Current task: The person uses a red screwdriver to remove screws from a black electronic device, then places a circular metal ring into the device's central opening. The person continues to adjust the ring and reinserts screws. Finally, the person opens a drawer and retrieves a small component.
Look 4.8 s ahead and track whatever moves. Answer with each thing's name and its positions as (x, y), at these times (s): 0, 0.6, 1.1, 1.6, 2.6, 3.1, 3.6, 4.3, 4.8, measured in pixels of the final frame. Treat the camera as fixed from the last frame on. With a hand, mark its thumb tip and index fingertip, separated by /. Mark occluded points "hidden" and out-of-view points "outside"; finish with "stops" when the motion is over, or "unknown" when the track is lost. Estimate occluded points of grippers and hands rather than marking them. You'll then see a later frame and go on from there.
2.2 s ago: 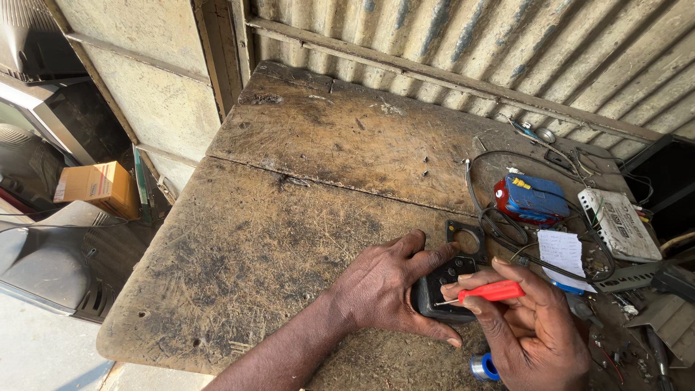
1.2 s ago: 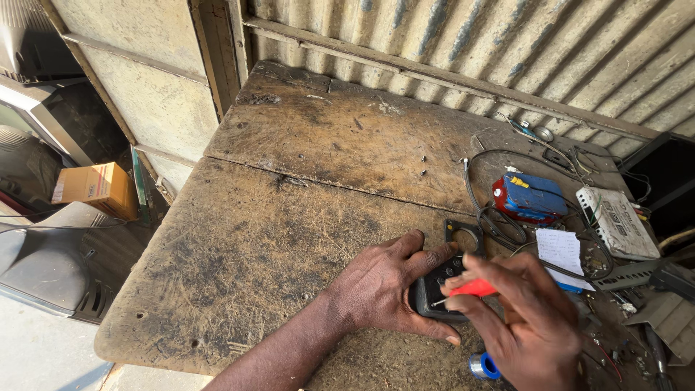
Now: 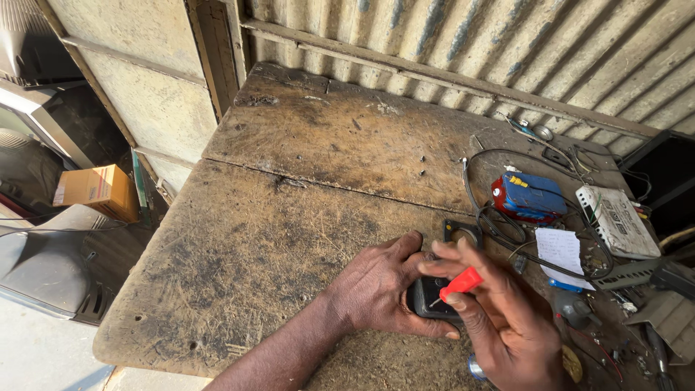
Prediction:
red-handled screwdriver: (462, 283) (466, 288) (465, 279) (460, 281) (461, 293) (461, 283) (462, 292) (554, 277) (538, 321)
left hand: (451, 344)/(438, 260) (446, 342)/(441, 252) (449, 343)/(436, 260) (450, 342)/(440, 250) (448, 342)/(441, 249) (450, 344)/(446, 247) (447, 342)/(442, 246) (448, 343)/(436, 241) (447, 340)/(430, 225)
right hand: (456, 303)/(469, 246) (455, 294)/(471, 245) (459, 294)/(475, 245) (446, 294)/(461, 241) (458, 305)/(461, 262) (445, 298)/(465, 246) (458, 304)/(462, 260) (552, 297)/(583, 249) (522, 324)/(518, 312)

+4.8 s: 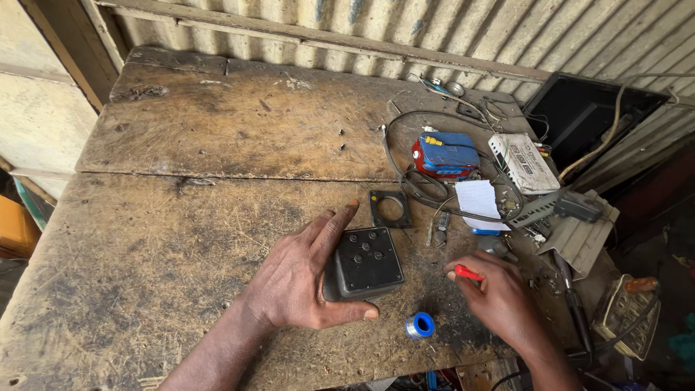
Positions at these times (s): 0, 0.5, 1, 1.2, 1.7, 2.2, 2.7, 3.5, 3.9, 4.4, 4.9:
red-handled screwdriver: (466, 273) (455, 274) (432, 238) (405, 227) (366, 234) (362, 240) (358, 245) (380, 208) (374, 210) (370, 211) (358, 216)
black cube speaker box: (365, 263) (365, 264) (364, 263) (365, 265) (359, 268) (357, 270) (352, 271) (371, 265) (366, 264) (363, 265) (359, 266)
left hand: (375, 313)/(347, 202) (375, 320)/(345, 202) (364, 330)/(340, 198) (372, 322)/(341, 197) (374, 308)/(338, 204) stops
right hand: (452, 279)/(449, 268) (451, 283)/(450, 273) (416, 246)/(414, 238) (390, 236)/(387, 231) (354, 246)/(346, 233) (354, 254)/(342, 235) (352, 257)/(348, 240) (372, 219)/(366, 205) (375, 224)/(378, 176) (370, 226)/(373, 177) (349, 233)/(351, 184)

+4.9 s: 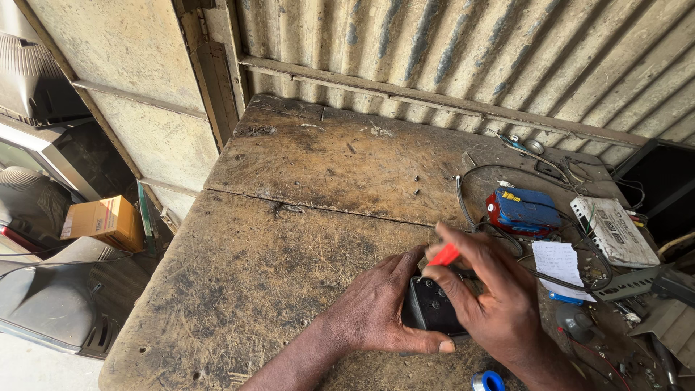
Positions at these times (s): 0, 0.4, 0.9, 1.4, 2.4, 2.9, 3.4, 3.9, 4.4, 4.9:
red-handled screwdriver: (443, 257) (447, 253) (442, 256) (439, 256) (445, 262) (449, 257) (438, 254) (445, 250) (436, 264) (463, 257)
left hand: (446, 352)/(423, 247) (446, 353)/(422, 259) (448, 357)/(428, 256) (447, 356)/(425, 259) (447, 361)/(426, 264) (444, 358)/(423, 269) (446, 355)/(426, 268) (447, 355)/(430, 266) (443, 355)/(428, 262) (444, 368)/(419, 261)
right hand: (430, 273)/(441, 228) (443, 272)/(452, 221) (437, 273)/(440, 225) (436, 270)/(440, 225) (422, 269)/(441, 229) (427, 265)/(441, 224) (429, 270)/(437, 223) (430, 264)/(443, 220) (436, 278)/(435, 233) (455, 270)/(475, 224)

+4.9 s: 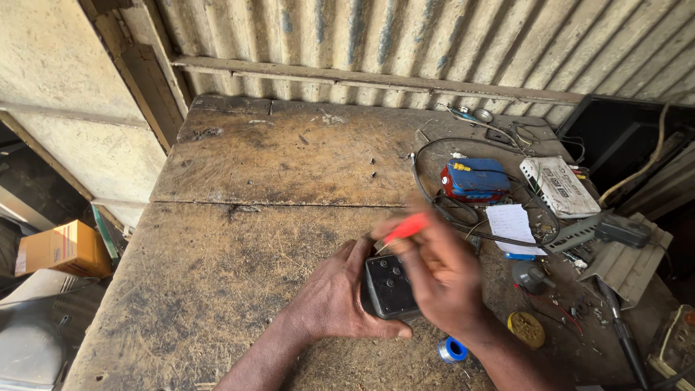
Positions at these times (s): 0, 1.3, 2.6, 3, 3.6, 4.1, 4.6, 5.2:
red-handled screwdriver: (404, 229) hidden hidden (425, 292) stops
black cube speaker box: (389, 287) (342, 236) (383, 266) (382, 262) stops
black square plate with round opening: hidden (415, 229) (418, 209) (417, 207) (407, 209) (413, 205) (417, 222) (394, 252)
left hand: (404, 338)/(374, 240) (298, 206)/(327, 213) (333, 222)/(364, 248) (360, 249)/(341, 220) (396, 301)/(365, 237) (401, 309)/(366, 244) (403, 310)/(356, 248) (404, 298)/(363, 242)
right hand: (396, 243)/(407, 195) (393, 249)/(426, 219) (426, 237)/(427, 192) (427, 229)/(428, 199) (424, 233)/(418, 199) (427, 225)/(422, 191) (448, 233)/(427, 211) (391, 282)/(406, 236)

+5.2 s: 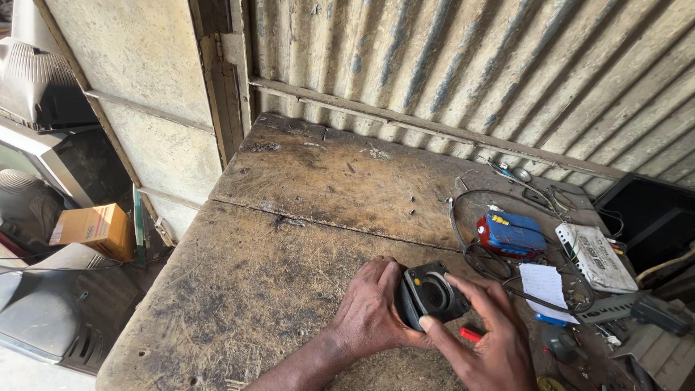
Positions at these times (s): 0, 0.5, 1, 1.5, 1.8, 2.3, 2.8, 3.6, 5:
black square plate with round opening: (437, 293) (434, 297) (427, 294) (431, 297) (431, 293) (426, 287) stops
left hand: (441, 342)/(405, 277) (434, 344)/(406, 277) (440, 356)/(403, 282) (435, 344)/(404, 276) (433, 351)/(425, 259) (433, 347)/(420, 260) (432, 346)/(417, 255) (433, 347)/(413, 247) (438, 322)/(416, 255)
right hand: (430, 322)/(450, 279) (420, 334)/(451, 274) (440, 320)/(440, 285) (422, 332)/(432, 280) (420, 327)/(444, 273) (454, 308)/(448, 285) (440, 314)/(445, 285) (439, 313)/(447, 290) (450, 312)/(445, 289)

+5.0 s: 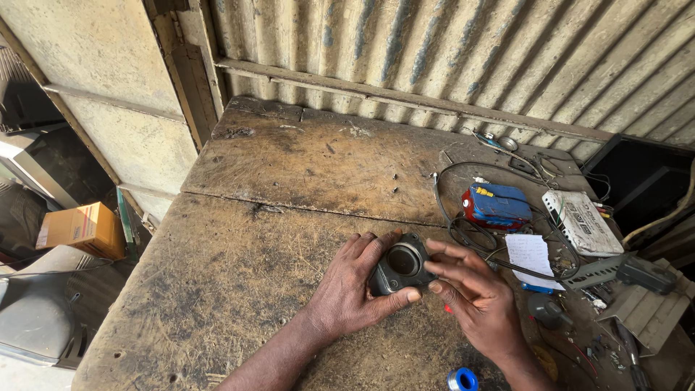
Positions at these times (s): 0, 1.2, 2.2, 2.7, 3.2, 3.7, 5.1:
black cube speaker box: (397, 268) (397, 270) (399, 270) (400, 275) (386, 274) (389, 280) (399, 268)
black square plate with round opening: (405, 262) (402, 265) (403, 264) (400, 266) (389, 265) (395, 262) (404, 259)
left hand: (419, 300)/(396, 234) (416, 301)/(393, 238) (415, 297)/(393, 238) (415, 296)/(393, 241) (412, 295)/(392, 250) (385, 287)/(384, 210) (406, 303)/(368, 211)
right hand: (434, 288)/(427, 267) (430, 288)/(426, 227) (433, 280)/(413, 233) (435, 235)/(411, 227) (394, 208)/(403, 185) (398, 313)/(418, 246) (407, 304)/(425, 246)

